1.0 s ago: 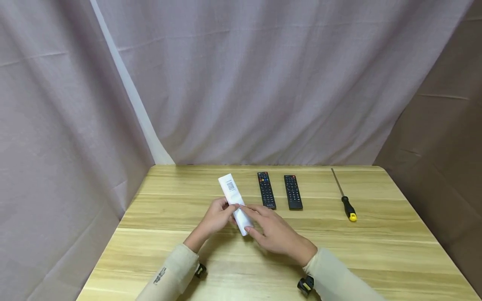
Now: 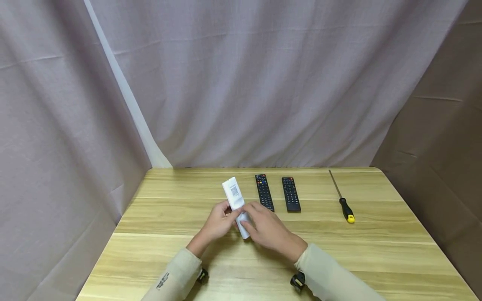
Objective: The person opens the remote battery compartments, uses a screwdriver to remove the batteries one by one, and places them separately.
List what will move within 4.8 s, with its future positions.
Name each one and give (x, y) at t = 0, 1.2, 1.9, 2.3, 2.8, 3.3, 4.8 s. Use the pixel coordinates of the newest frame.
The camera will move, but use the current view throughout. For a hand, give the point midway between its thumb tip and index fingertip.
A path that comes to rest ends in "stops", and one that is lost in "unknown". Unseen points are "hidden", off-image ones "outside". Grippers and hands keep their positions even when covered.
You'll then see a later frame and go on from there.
white remote control: (237, 207) (241, 206) (234, 207) (225, 207) (221, 206) stops
white battery cover: (243, 222) (247, 221) (252, 215) (254, 215) (244, 226) (239, 213) (235, 202)
blue battery: hidden hidden (242, 221) (233, 220) (229, 219) stops
blue battery: hidden hidden (245, 219) (236, 219) (232, 218) stops
left hand: (250, 207) (254, 205) (245, 206) (236, 207) (231, 206) stops
right hand: (249, 215) (253, 215) (255, 215) (259, 216) (252, 229) (246, 225) (258, 210)

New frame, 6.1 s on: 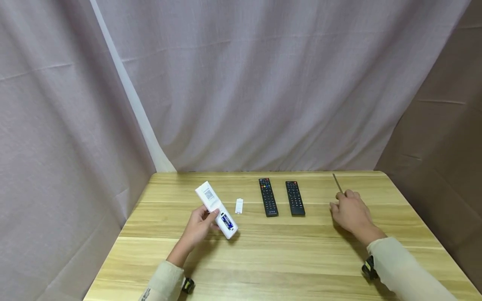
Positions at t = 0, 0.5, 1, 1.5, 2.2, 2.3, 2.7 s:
white remote control: (217, 210) (217, 206) (218, 206) (220, 204) (219, 202) (219, 201) (218, 195)
screwdriver with black and yellow handle: (343, 196) (347, 202) (346, 203) (338, 195) (296, 202) (291, 207) (275, 221)
blue battery: (226, 222) (226, 219) (227, 218) (229, 217) (229, 215) (229, 214) (228, 208)
blue battery: (229, 221) (229, 217) (230, 217) (232, 216) (232, 213) (231, 212) (230, 206)
left hand: (228, 209) (228, 206) (229, 206) (231, 203) (230, 201) (230, 200) (228, 195)
right hand: (341, 200) (357, 206) (356, 208) (348, 201) (309, 212) (304, 215) (292, 230)

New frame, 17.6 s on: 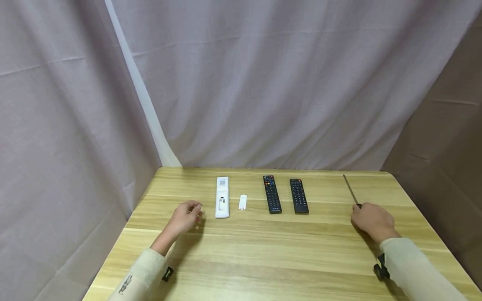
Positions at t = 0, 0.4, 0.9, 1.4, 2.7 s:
left hand: (209, 205) (210, 205) (215, 206) (253, 202) (285, 200)
right hand: (362, 212) (366, 212) (353, 201) (340, 206) (331, 205)

